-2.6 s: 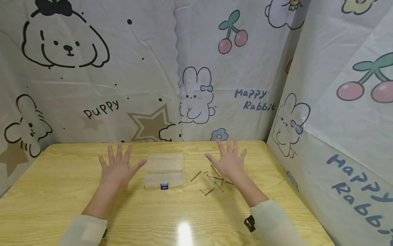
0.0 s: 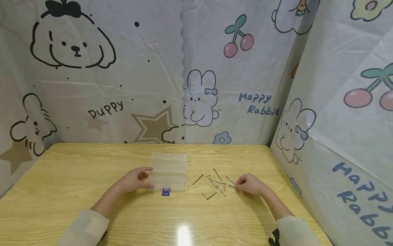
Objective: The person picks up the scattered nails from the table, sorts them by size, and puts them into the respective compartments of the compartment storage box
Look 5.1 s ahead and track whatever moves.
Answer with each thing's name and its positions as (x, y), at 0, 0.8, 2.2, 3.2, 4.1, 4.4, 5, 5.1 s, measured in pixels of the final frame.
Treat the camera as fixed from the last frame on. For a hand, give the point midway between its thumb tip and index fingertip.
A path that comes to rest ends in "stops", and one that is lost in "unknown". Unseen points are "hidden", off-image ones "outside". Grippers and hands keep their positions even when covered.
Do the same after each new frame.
long metal nail: (234, 187) (227, 181) (204, 175) (183, 173) (162, 174) (158, 174) stops
right hand: (234, 185) (228, 180) (206, 175) (187, 173) (167, 174) (163, 174) stops

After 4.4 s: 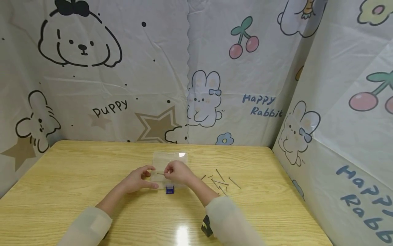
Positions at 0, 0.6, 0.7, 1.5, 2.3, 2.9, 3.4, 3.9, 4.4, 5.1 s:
right hand: (166, 174) (164, 174) (164, 174) (163, 173) (164, 171) (176, 170) (193, 167) (213, 169) (229, 175) (236, 183)

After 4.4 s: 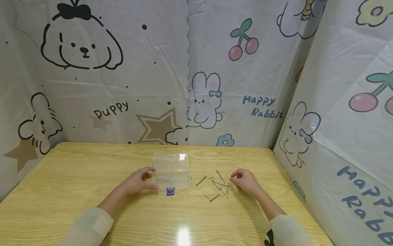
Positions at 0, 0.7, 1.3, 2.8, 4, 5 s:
long metal nail: hidden (234, 183) (235, 183) (221, 176) (216, 174) (210, 174)
right hand: (230, 176) (237, 184) (238, 184) (226, 177) (221, 174) (215, 174)

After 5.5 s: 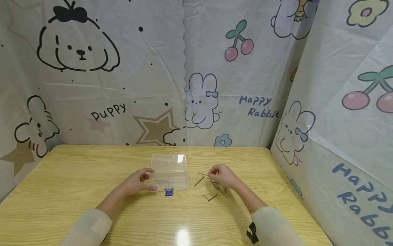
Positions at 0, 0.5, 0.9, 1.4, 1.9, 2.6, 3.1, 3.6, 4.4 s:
long metal nail: (203, 174) (195, 175) (188, 174) (181, 175) (176, 175) (175, 176) (175, 176) hidden hidden
right hand: (208, 174) (200, 174) (195, 174) (187, 175) (182, 175) (181, 175) (180, 174) (180, 173) (195, 169)

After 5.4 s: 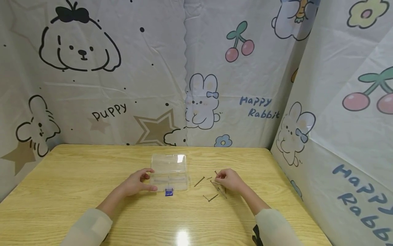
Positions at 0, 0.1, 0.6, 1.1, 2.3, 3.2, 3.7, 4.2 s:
long metal nail: (214, 185) (214, 185) (214, 185) (214, 185) (208, 183) (193, 177) (181, 175) (170, 174)
right hand: (215, 178) (216, 179) (218, 183) (215, 185) (212, 184) (198, 178) (186, 175) (176, 174)

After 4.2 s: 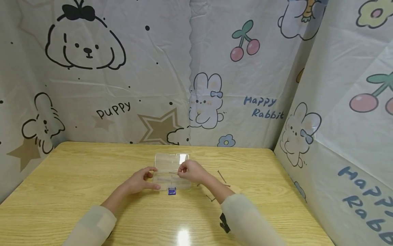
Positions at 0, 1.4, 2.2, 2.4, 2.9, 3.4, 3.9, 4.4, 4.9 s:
long metal nail: (173, 173) (162, 174) stops
right hand: (179, 173) (169, 174) (168, 173) (172, 172) (187, 173) (200, 177) (214, 182) (223, 189) (227, 195)

